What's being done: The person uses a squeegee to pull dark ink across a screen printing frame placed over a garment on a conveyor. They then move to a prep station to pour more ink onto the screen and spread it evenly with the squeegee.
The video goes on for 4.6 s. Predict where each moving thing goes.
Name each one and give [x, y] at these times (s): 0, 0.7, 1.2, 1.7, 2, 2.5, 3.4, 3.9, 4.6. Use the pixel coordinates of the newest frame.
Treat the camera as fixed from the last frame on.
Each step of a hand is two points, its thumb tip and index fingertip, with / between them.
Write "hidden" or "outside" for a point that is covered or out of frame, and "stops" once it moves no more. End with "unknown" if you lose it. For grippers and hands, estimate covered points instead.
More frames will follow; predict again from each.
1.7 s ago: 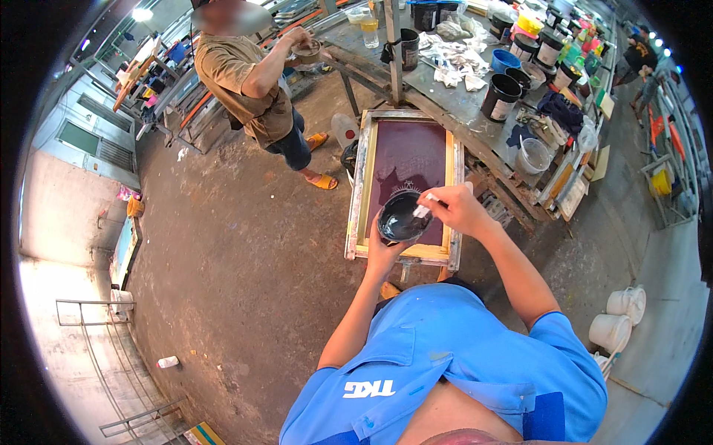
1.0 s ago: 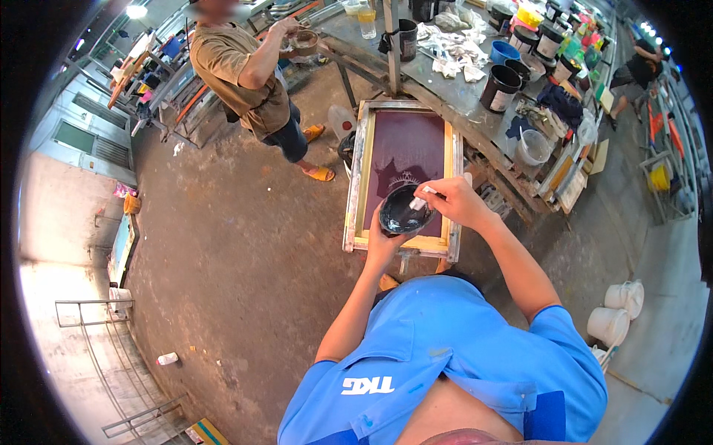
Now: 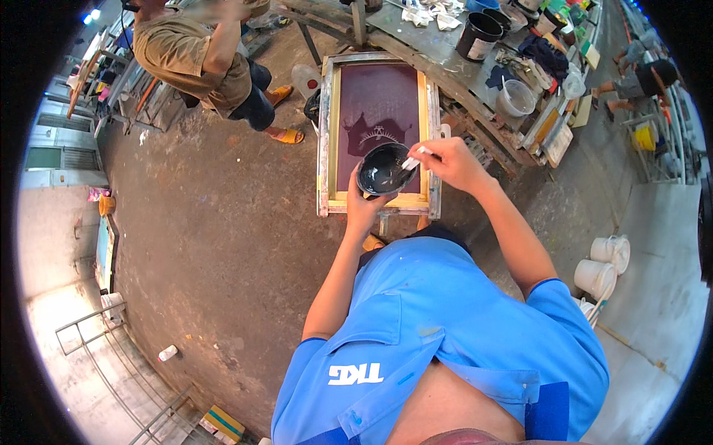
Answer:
white ink spatula: [411, 162] [410, 163] [416, 172] [404, 166] [405, 171] [409, 159] [407, 167] [399, 186] [403, 163]
left hand: [396, 194]/[367, 161] [395, 204]/[371, 172] [397, 205]/[374, 174] [397, 201]/[375, 168] [396, 200]/[374, 168] [394, 201]/[373, 168] [395, 193]/[370, 163] stops
right hand: [419, 157]/[409, 152] [420, 164]/[415, 159] [422, 165]/[417, 163] [419, 162]/[413, 160] [418, 165]/[412, 163] [420, 163]/[413, 158] [415, 178]/[408, 169] [416, 188]/[407, 182] [413, 175]/[404, 167]

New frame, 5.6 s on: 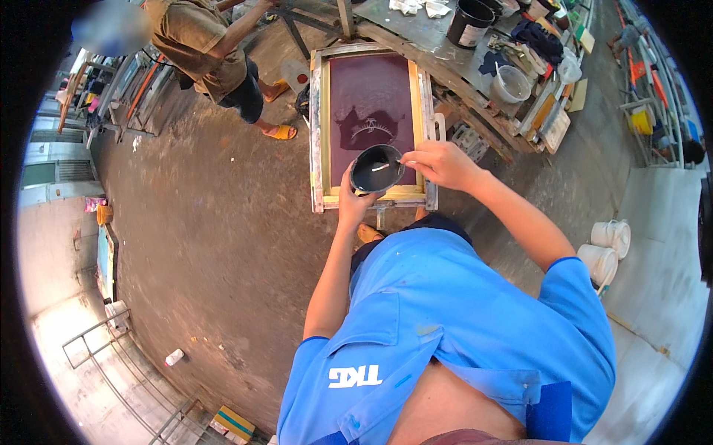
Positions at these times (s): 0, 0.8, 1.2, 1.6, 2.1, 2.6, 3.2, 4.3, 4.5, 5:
black ink cup: [377, 169] [385, 173] [380, 175] [377, 176] [376, 176] [360, 177] [363, 164] [345, 163] [360, 159] [405, 53]
white ink spatula: [397, 162] [395, 159] [386, 169] [392, 162] [404, 166] [434, 158] [423, 148] [380, 150] [388, 133] [417, 35]
left hand: [385, 193]/[361, 160] [390, 196]/[366, 163] [389, 197]/[366, 165] [381, 198]/[360, 163] [373, 195]/[359, 163] [351, 192]/[343, 165] [348, 179]/[343, 151] [346, 183]/[325, 156] [364, 183]/[347, 153] [413, 74]/[386, 59]
right hand: [412, 168]/[405, 164] [405, 160]/[403, 158] [396, 180]/[387, 174] [403, 168]/[392, 165] [408, 168]/[402, 163] [434, 164]/[431, 158] [419, 152]/[415, 148] [386, 164]/[382, 158] [380, 134]/[384, 115] [558, 149]/[560, 153]

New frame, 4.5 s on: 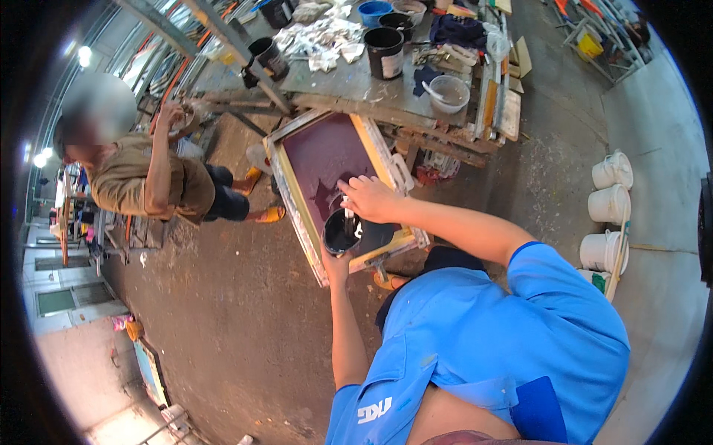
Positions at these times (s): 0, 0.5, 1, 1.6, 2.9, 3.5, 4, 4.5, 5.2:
black ink cup: [341, 231] [336, 119] [342, 80] [342, 80] [342, 80] [342, 80] [342, 80] [342, 80] hidden
white ink spatula: [348, 209] [338, 97] [345, 62] [345, 62] [345, 62] [345, 62] [345, 62] [345, 62] hidden
screen printing frame with maroon mesh: [339, 187] [339, 187] [339, 187] [339, 187] [342, 217] [230, 377] [217, 387] [165, 333] [139, 263]
wooden squeegee: [509, 113] [509, 113] [520, 107] [337, 274] [312, 265] [233, 416] [212, 427] [155, 371] [123, 299]
left hand: [355, 248]/[329, 228] [353, 133]/[325, 129] [356, 137]/[325, 134] [344, 290]/[315, 282] [302, 269]/[314, 273] [227, 415]/[240, 407] [188, 407]/[198, 400] [147, 343]/[158, 340] [117, 298]/[125, 298]
right hand: [345, 207]/[343, 187] [517, 130]/[522, 132] [527, 130]/[521, 130] [357, 275]/[353, 263] [408, 188]/[407, 185] [263, 356]/[262, 352] [209, 367]/[205, 356] [112, 113]/[131, 87] [146, 60]/[145, 60]

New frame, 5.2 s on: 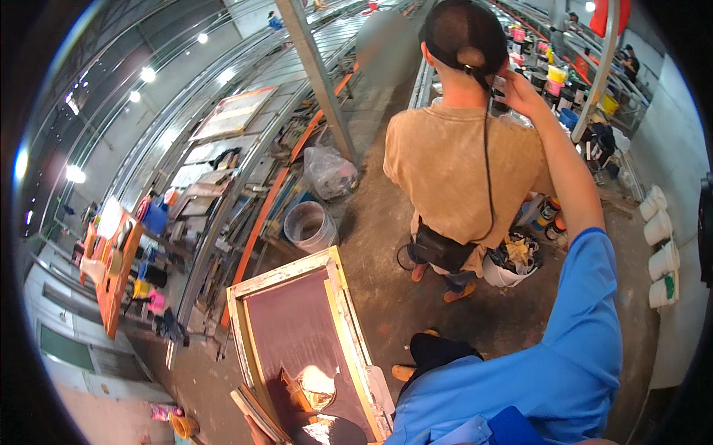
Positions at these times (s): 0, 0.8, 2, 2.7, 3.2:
screen printing frame with maroon mesh: [304, 358] [327, 194] [390, 55] [391, 32] [390, 19]
wooden squeegee: [258, 414] [267, 204] [349, 66] [364, 40] [367, 27]
left hand: [248, 413]/[264, 412] [258, 193]/[267, 207] [347, 56]/[352, 66] [359, 35]/[362, 42] [362, 24]/[365, 29]
right hand: [504, 68]/[493, 66] [522, 329]/[527, 329] [423, 59]/[421, 64] [420, 38]/[419, 42] [414, 22]/[413, 24]

